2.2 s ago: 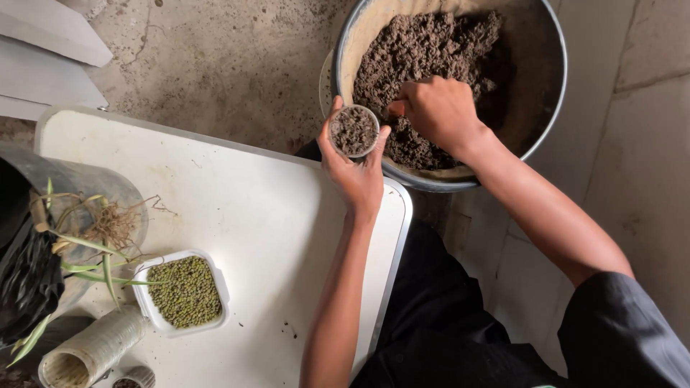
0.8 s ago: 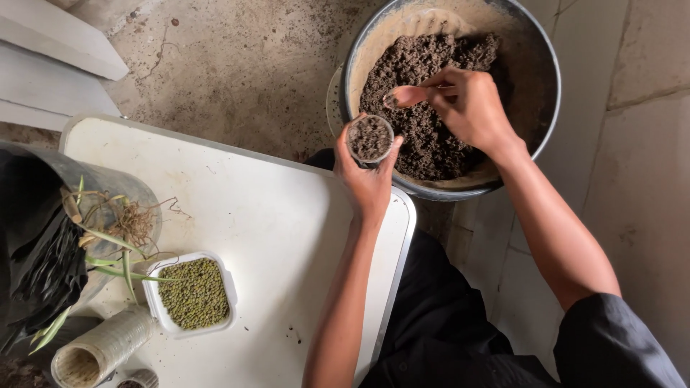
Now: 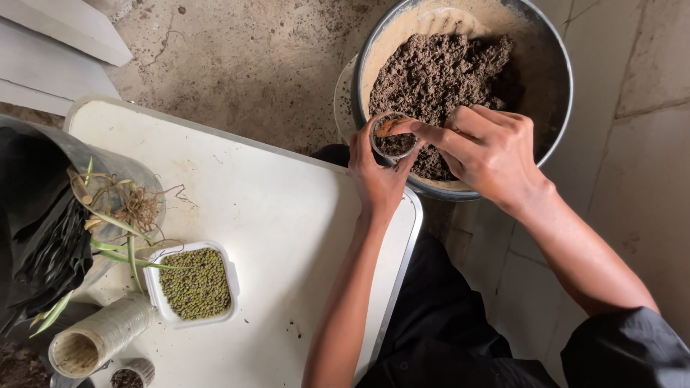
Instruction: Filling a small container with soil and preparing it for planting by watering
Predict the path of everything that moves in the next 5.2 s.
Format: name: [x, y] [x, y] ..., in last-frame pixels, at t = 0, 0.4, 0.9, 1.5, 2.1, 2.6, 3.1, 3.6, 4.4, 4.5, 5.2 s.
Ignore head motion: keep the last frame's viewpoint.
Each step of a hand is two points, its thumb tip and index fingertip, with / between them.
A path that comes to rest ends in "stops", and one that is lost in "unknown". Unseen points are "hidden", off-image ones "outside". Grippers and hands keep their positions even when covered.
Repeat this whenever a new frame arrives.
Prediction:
small clear plastic cup of soil: [394, 137] [392, 136] [393, 137] [374, 145] [254, 361] outside outside outside outside outside outside
orange plastic spoon: [399, 127] [417, 122] [413, 110] [410, 133] outside stops
left hand: [421, 142]/[375, 113] [423, 142]/[376, 111] [425, 140]/[380, 112] [414, 152]/[367, 124] [293, 345]/[228, 345] outside outside outside outside outside outside
right hand: [431, 131]/[424, 135] [466, 122]/[454, 126] [441, 116]/[439, 124] [406, 133]/[415, 126] [333, 198]/[314, 183] outside outside outside outside outside outside

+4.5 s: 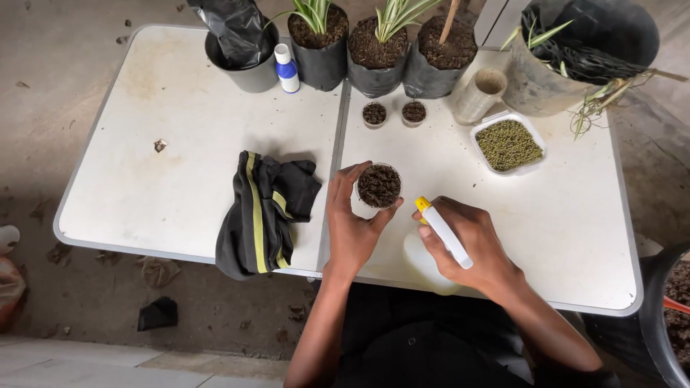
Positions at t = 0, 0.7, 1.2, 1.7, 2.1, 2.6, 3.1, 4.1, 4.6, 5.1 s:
small clear plastic cup of soil: [378, 186] [369, 189] [368, 190] [368, 191] [368, 192] [369, 191] [363, 184] [351, 174] [352, 177] [357, 179]
white spray bottle with yellow nozzle: [436, 250] [428, 253] [427, 253] [425, 251] [430, 249] [432, 250] [422, 249] [416, 244] stops
left hand: [401, 202]/[368, 164] [391, 203]/[359, 164] [389, 204]/[357, 166] [389, 205]/[356, 166] [389, 205]/[355, 166] [390, 206]/[358, 166] [381, 198]/[347, 162] [368, 189]/[338, 153] [370, 192]/[338, 155] [371, 194]/[342, 158]
right hand: [419, 220]/[426, 233] [411, 227]/[419, 238] [407, 230]/[412, 231] [405, 224]/[407, 227] [409, 222]/[422, 235] [408, 222]/[412, 225] [405, 228]/[406, 232] [393, 226]/[397, 229] [387, 232]/[386, 225] [393, 234]/[393, 229]

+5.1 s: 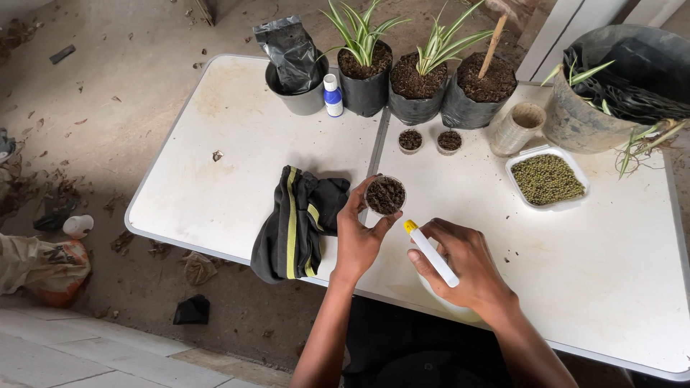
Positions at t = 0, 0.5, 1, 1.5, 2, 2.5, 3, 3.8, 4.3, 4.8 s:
white spray bottle with yellow nozzle: [437, 269] [436, 271] [430, 275] [434, 269] [436, 270] [446, 273] [442, 272] [447, 272] [434, 277] [463, 267]
right hand: [414, 250]/[415, 246] [413, 251]/[414, 243] [406, 262]/[406, 248] [412, 255]/[412, 241] [417, 254]/[416, 244] [423, 249]/[424, 240] [420, 253]/[421, 241] [430, 245]/[428, 242] [414, 258]/[412, 245] [448, 235]/[450, 237]

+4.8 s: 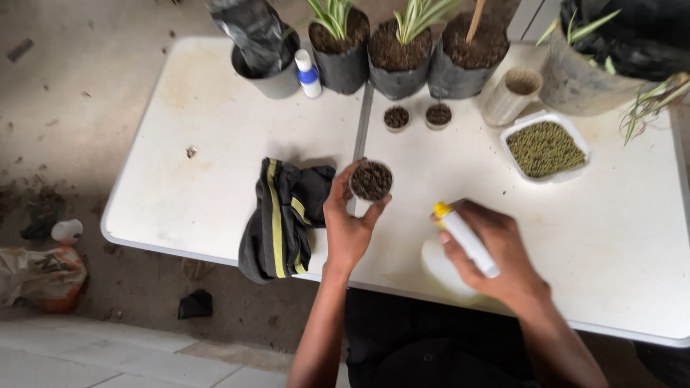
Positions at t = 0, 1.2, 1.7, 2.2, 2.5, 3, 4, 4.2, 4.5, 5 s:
small clear plastic cup of soil: [371, 182] [368, 113] [393, 108] stops
white spray bottle with yellow nozzle: [458, 257] [457, 215] [457, 215] [457, 215] [457, 215] [457, 242] [445, 212] [435, 201] [385, 140] [353, 110]
black cloth with yellow stripes: [282, 217] [282, 217] [282, 217] [282, 217] [282, 217] [293, 210] [311, 144] [303, 148] [262, 166] [245, 164]
small clear plastic cup of soil: [438, 116] [437, 103] [452, 113] stops
left hand: [387, 196]/[357, 162] [383, 128]/[356, 107] [407, 122]/[380, 102] [408, 126]/[382, 107] [410, 132]/[366, 103] [320, 206]/[261, 190] [327, 138]/[296, 121] [317, 142]/[287, 126] [264, 165]/[245, 157] [251, 159]/[228, 152]
right hand: [439, 230]/[442, 230] [423, 123]/[441, 76] [443, 124]/[455, 83] [442, 123]/[454, 81] [446, 150]/[444, 112] [499, 256]/[468, 206] [445, 236]/[445, 221] [436, 220]/[435, 205] [376, 147]/[377, 138] [345, 96]/[344, 91]

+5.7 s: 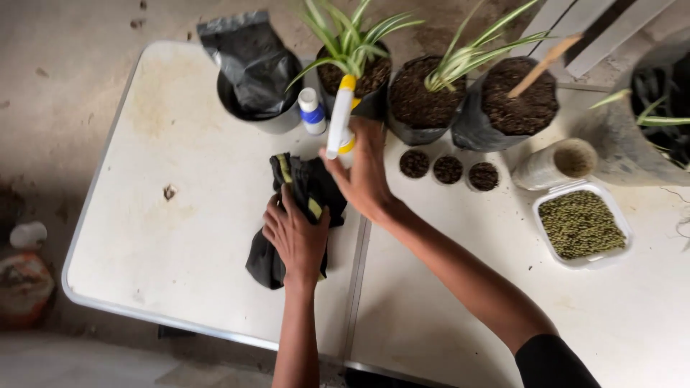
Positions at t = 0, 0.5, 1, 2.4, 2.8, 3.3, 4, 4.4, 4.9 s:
black cloth with yellow stripes: [299, 216] [308, 231] stops
dirt-speckled clear plastic cup: [575, 160] [575, 160] [565, 164] [569, 165] [561, 165] [563, 165] [644, 216] [689, 307] outside
left hand: [324, 212]/[283, 187] [506, 221]/[500, 204] [562, 186]/[546, 139] [565, 190]/[557, 144] [572, 183]/[566, 151] [578, 186]/[567, 158] [571, 206]/[536, 142] [686, 326]/outside outside
right hand: [322, 151]/[345, 127] [576, 178]/[608, 155] [560, 185]/[598, 142] [555, 184]/[590, 147] [552, 182]/[581, 147] [551, 183]/[586, 151] [633, 247]/[688, 188] outside outside

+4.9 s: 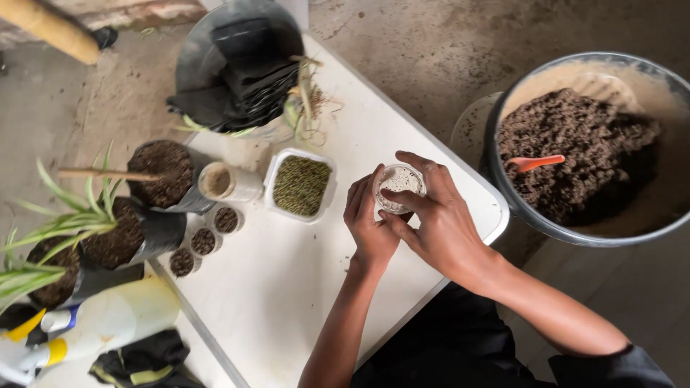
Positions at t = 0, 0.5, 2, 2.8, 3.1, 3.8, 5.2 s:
orange plastic spoon: [536, 162] [536, 162] [522, 145] [521, 138] [531, 127] [526, 133] [605, 168]
dirt-speckled clear plastic cup: [399, 189] [477, 158] [496, 146] [487, 147] [492, 151] [492, 154] [567, 175]
left hand: [408, 188]/[381, 169] [481, 166]/[458, 133] [511, 158]/[492, 131] [503, 160]/[483, 132] [507, 163]/[491, 132] [505, 166]/[491, 132] [564, 195]/[571, 151]
right hand: [387, 213]/[386, 198] [461, 176]/[461, 164] [535, 143]/[540, 157] [534, 138]/[532, 142] [543, 129]/[545, 139] [536, 131]/[536, 133] [643, 175]/[631, 180]

